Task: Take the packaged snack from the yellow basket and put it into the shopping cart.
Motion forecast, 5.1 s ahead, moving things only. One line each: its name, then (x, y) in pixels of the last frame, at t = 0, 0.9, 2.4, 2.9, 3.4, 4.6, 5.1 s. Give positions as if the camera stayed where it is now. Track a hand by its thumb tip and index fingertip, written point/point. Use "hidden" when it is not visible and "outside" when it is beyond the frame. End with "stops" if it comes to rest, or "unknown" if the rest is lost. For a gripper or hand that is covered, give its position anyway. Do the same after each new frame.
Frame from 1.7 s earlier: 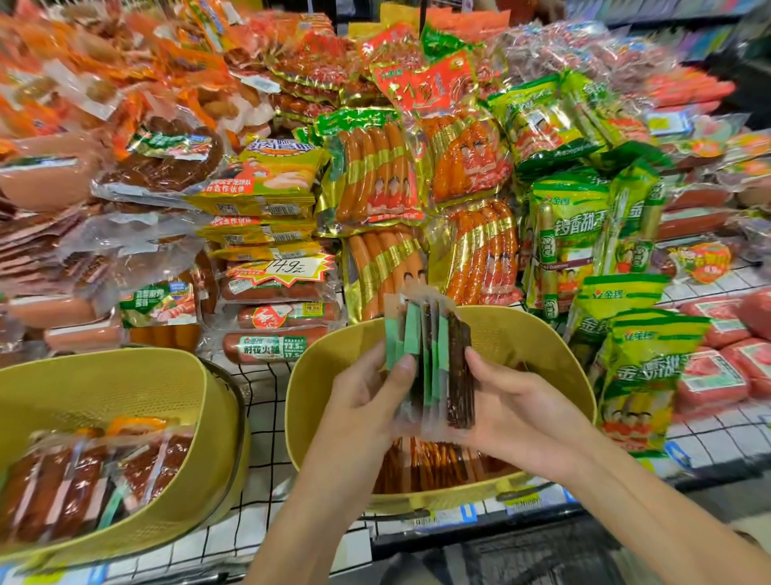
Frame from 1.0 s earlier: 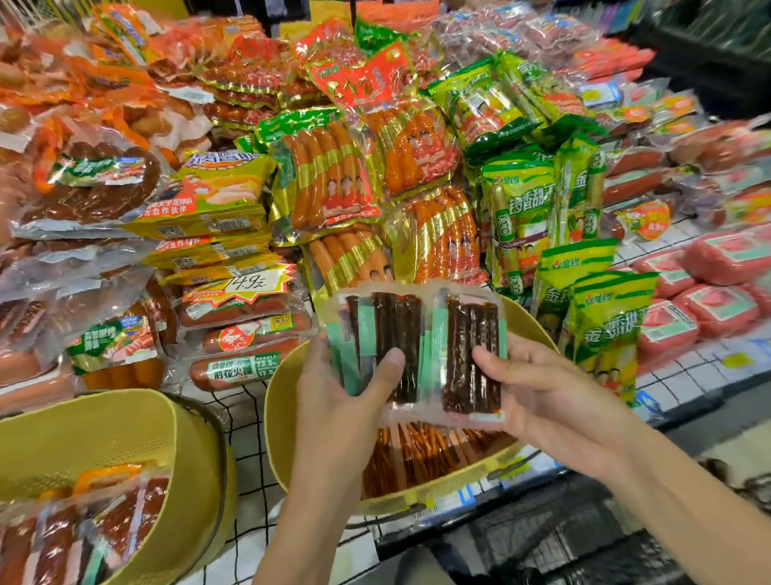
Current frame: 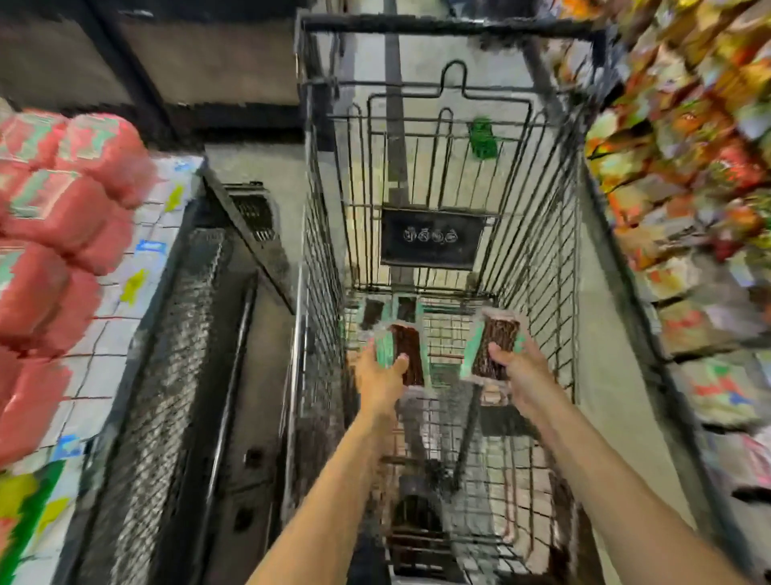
stack of green-edged dark snack packets: (404, 353) (441, 315) hidden hidden hidden hidden hidden
stack of green-edged dark snack packets: (494, 347) (467, 324) hidden hidden hidden hidden hidden
left hand: (405, 355)/(385, 342) (435, 323)/(417, 304) unknown
right hand: (487, 350)/(500, 325) (469, 327)/(482, 318) unknown

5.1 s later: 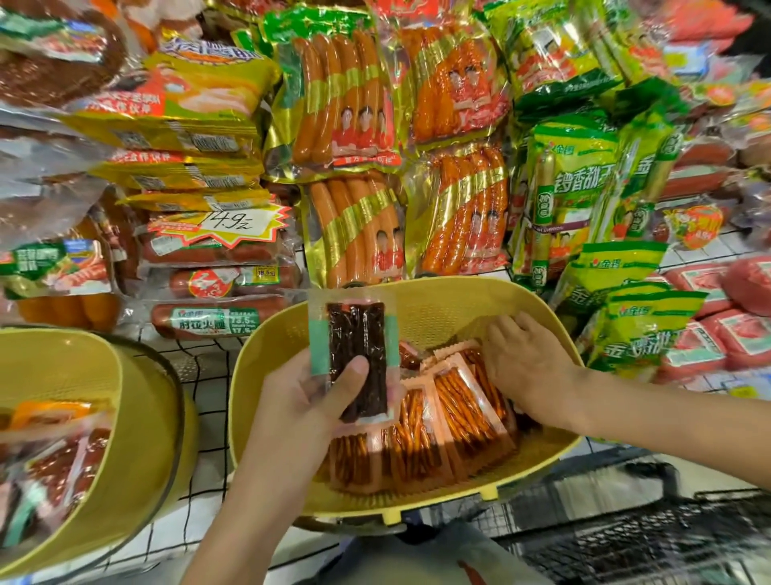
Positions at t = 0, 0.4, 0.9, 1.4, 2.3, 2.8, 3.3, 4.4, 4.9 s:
green-edged dark snack packet: (355, 359) (344, 367) (332, 375) (304, 315) (208, 383) (183, 392) (263, 384) (242, 372) (228, 373)
green-edged dark snack packet: (503, 381) (484, 376) (463, 370) (348, 310) (209, 382) (178, 396) (258, 394) hidden hidden
bunch of orange snack stick packets: (355, 456) (355, 456) (355, 456) (355, 456) (355, 456) (330, 377) (326, 391) (310, 406) (301, 400)
left hand: (368, 372)/(374, 345) (356, 378)/(363, 352) (342, 383)/(331, 328) (323, 282)/(331, 250) (215, 368)/(213, 332) (189, 373)/(176, 337) (274, 376)/(274, 327) (292, 382)/(296, 335) (303, 390)/(286, 349)

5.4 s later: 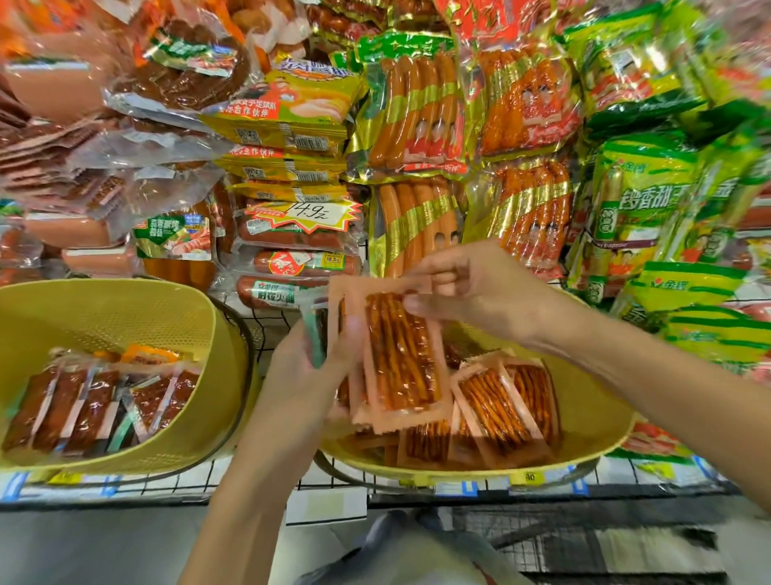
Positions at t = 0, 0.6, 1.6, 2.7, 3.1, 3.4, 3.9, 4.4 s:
green-edged dark snack packet: (313, 326) (287, 335) (366, 318) (616, 579) outside outside outside outside
bunch of orange snack stick packets: (388, 352) (365, 350) (447, 355) outside outside outside outside outside
left hand: (377, 332)/(368, 316) (363, 353)/(343, 321) (399, 327)/(416, 309) (634, 561)/(612, 529) outside outside outside outside
right hand: (406, 311)/(396, 299) (489, 399)/(476, 363) (452, 347)/(424, 327) outside outside outside outside outside

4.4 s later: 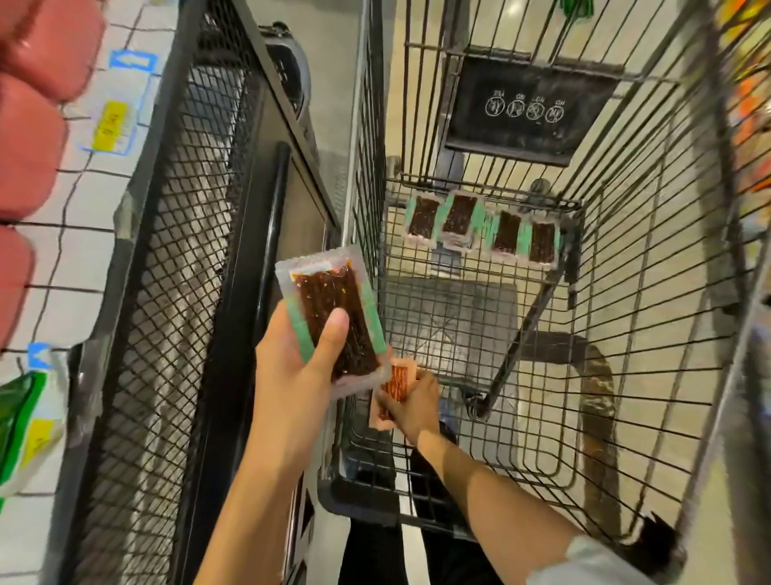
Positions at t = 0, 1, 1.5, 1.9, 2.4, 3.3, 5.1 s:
green-edged dark snack packet: (336, 321) (560, 207) (546, 232) (552, 240) (552, 244) (552, 244) hidden
green-edged dark snack packet: (337, 321) (560, 207) (546, 232) (552, 240) (552, 244) (552, 244) hidden
bunch of orange snack stick packets: (395, 388) hidden hidden hidden hidden outside hidden
left hand: (341, 316)/(340, 288) (563, 201)/(557, 199) (546, 228)/(535, 226) (549, 238)/(528, 233) (558, 210)/(553, 213) outside unknown
right hand: (376, 394)/(411, 378) outside outside outside outside outside outside

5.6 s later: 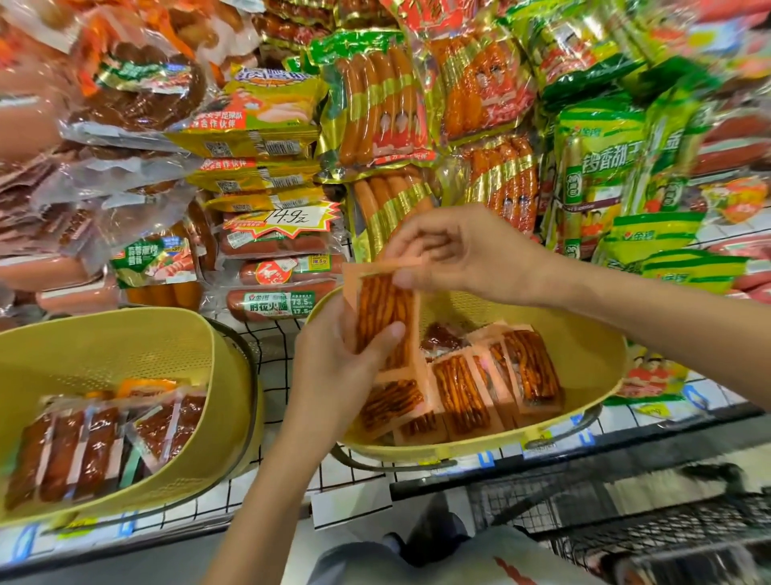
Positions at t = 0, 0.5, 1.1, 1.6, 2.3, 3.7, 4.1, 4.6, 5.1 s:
stack of orange snack stick packets: (383, 316) (353, 327) (316, 324) (287, 335) (297, 336) (274, 353) (278, 360) (327, 327) (344, 331)
left hand: (401, 321)/(387, 297) (364, 321)/(356, 310) (336, 318)/(321, 294) (305, 329)/(290, 303) (331, 329)/(287, 297) (297, 350)/(294, 321) (303, 356)/(292, 319) (350, 314)/(349, 289) (372, 331)/(359, 301)
right hand: (392, 284)/(387, 268) (448, 342)/(443, 324) (381, 343)/(398, 342) (409, 369)/(406, 342) (327, 262)/(347, 325) (390, 385)/(420, 366) (400, 362)/(395, 340) (436, 275)/(413, 255) (450, 401)/(472, 368)

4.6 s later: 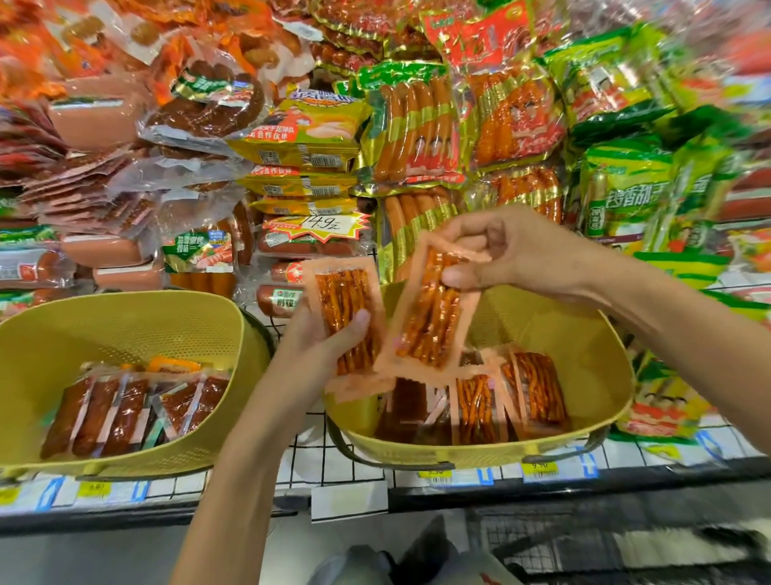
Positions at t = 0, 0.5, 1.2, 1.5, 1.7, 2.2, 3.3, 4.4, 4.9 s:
stack of orange snack stick packets: (347, 323) (362, 329) (371, 317) (401, 325) (405, 325) (433, 322) (530, 393) outside outside
stack of orange snack stick packets: (477, 408) (475, 404) (455, 294) (435, 320) (452, 329) (486, 324) (688, 475) outside outside
left hand: (370, 314)/(371, 291) (388, 331)/(379, 304) (394, 304)/(384, 285) (431, 316)/(425, 295) (458, 322)/(430, 289) (457, 319)/(456, 283) (574, 398)/(561, 350) outside outside
right hand: (452, 285)/(433, 265) (455, 412)/(480, 385) (470, 260)/(459, 248) (442, 269)/(440, 264) (445, 295)/(409, 304) (495, 293)/(430, 296) (664, 451)/(631, 415) outside outside

